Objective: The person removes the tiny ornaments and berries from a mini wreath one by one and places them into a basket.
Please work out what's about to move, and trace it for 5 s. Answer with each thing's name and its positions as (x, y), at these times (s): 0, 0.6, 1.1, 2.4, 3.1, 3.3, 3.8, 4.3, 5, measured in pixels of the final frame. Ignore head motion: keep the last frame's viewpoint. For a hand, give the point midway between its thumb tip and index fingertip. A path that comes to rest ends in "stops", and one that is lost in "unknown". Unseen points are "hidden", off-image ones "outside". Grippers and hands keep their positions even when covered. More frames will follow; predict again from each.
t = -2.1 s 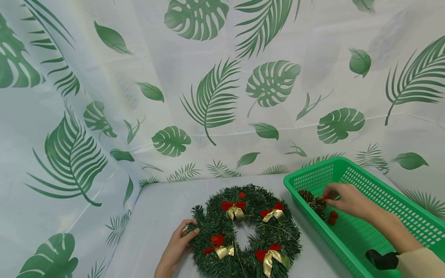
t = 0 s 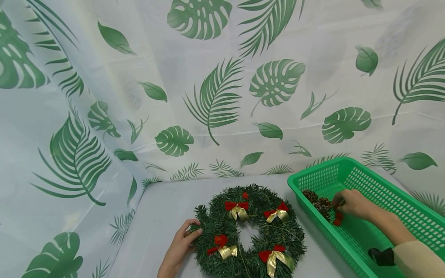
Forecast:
right hand: (342, 206) (344, 205) (341, 203) (322, 208) (315, 217) (311, 219) (299, 227) (277, 230) (252, 232)

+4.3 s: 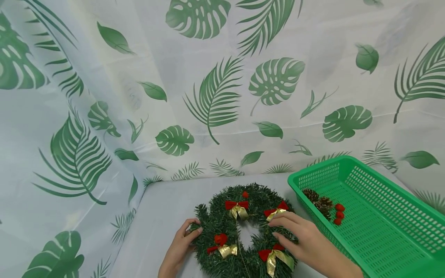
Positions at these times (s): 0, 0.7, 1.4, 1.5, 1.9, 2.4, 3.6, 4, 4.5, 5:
small red berry: (218, 239) (218, 239) (218, 239) (218, 239) (217, 239) (216, 240) (230, 239) (243, 236) (254, 234) (264, 232)
right hand: (276, 229) (251, 231) (231, 238) (228, 239) (224, 242) (221, 242) (235, 241) (246, 237) (258, 235) (267, 232)

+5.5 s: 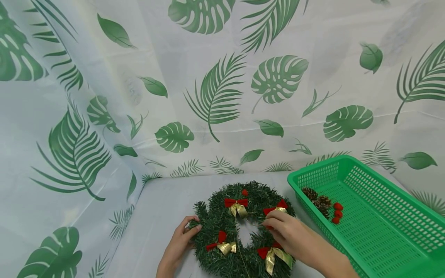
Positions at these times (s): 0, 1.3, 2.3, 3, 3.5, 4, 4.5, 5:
small red berry: (270, 228) (292, 221) (308, 214) (319, 209) (324, 207) (329, 205) (332, 207) (335, 208)
right hand: (273, 228) (296, 223) (311, 215) (316, 208) (327, 208) (331, 208) (334, 209) (337, 209)

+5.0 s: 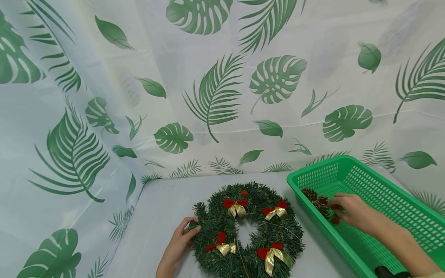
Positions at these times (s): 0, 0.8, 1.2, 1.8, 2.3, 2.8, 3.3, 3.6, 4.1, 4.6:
small red berry: (335, 208) (339, 212) (340, 214) (341, 215) (341, 222) stops
right hand: (337, 209) (341, 212) (343, 215) (343, 216) (342, 215) (339, 213) (339, 210) (335, 206) (326, 202) (313, 197)

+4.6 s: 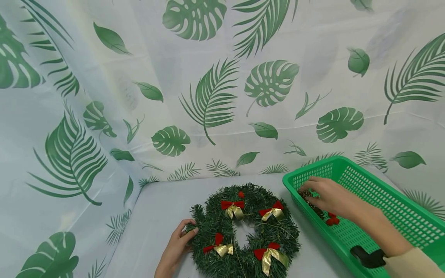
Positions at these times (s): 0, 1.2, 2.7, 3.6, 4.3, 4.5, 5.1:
small red berry: (241, 195) (241, 195) (241, 195) (241, 192) (241, 193) (242, 192) (250, 190)
right hand: (308, 196) (283, 192) (252, 193) (245, 194) (245, 194) (246, 193) (254, 192)

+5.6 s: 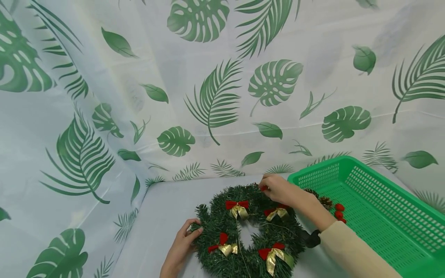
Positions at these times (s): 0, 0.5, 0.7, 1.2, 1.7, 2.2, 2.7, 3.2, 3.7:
small red berry: (264, 188) (277, 188) (282, 187) (294, 186) (308, 187) (318, 192) (329, 199) (337, 204) (338, 205)
right hand: (268, 191) (280, 190) (285, 189) (297, 189) (310, 191) (321, 192) (333, 201) (340, 205) (342, 206)

